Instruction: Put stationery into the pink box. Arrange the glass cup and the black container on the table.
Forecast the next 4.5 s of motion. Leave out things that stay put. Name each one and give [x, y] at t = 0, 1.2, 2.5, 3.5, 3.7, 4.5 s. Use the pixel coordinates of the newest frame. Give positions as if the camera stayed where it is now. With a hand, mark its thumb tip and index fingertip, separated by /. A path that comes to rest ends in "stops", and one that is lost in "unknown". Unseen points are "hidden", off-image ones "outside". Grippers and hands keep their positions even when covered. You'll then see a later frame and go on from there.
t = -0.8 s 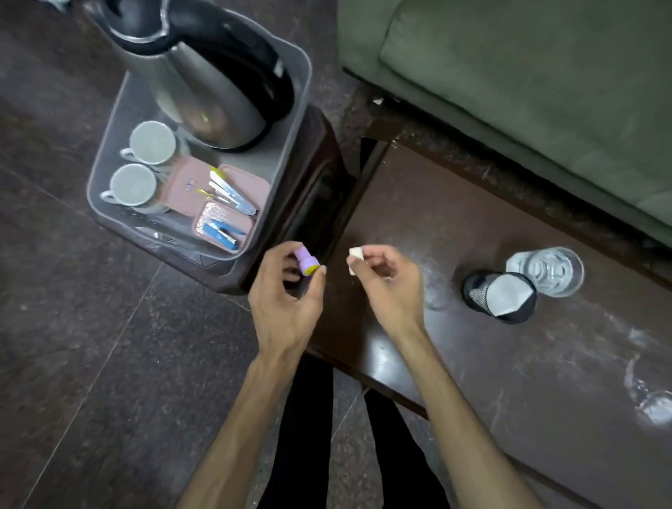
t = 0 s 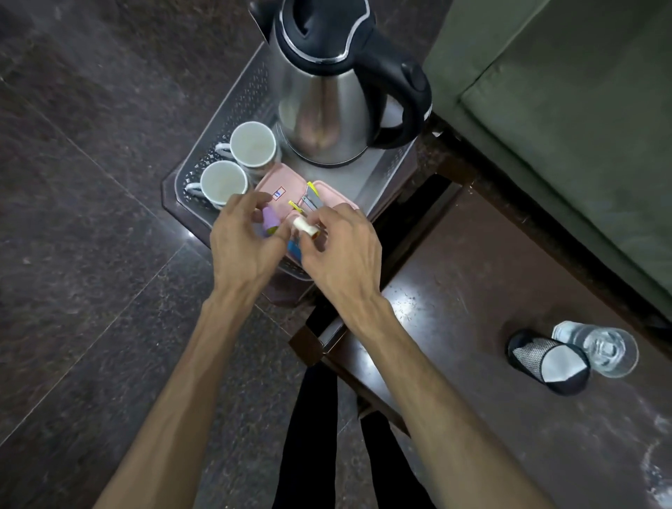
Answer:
small purple stamp: [271, 219] [263, 228] [282, 199] stops
small white stamp with red heart: [304, 226] [305, 232] [290, 227] stops
black mesh container with white paper: [549, 361] [549, 361] [549, 361] [544, 355] [530, 332] [495, 322]
clear glass cup: [600, 348] [600, 348] [600, 348] [601, 350] [592, 357] [544, 367]
left hand: [288, 224]/[275, 200] [270, 227]/[263, 215] [352, 261]/[355, 252] [557, 387]/[550, 329] [545, 364]/[533, 306] [502, 354]/[501, 298]
right hand: [305, 234]/[311, 225] [327, 242]/[328, 233] [438, 283]/[433, 274] [589, 373]/[624, 326] [572, 376]/[616, 336] [524, 382]/[567, 350]

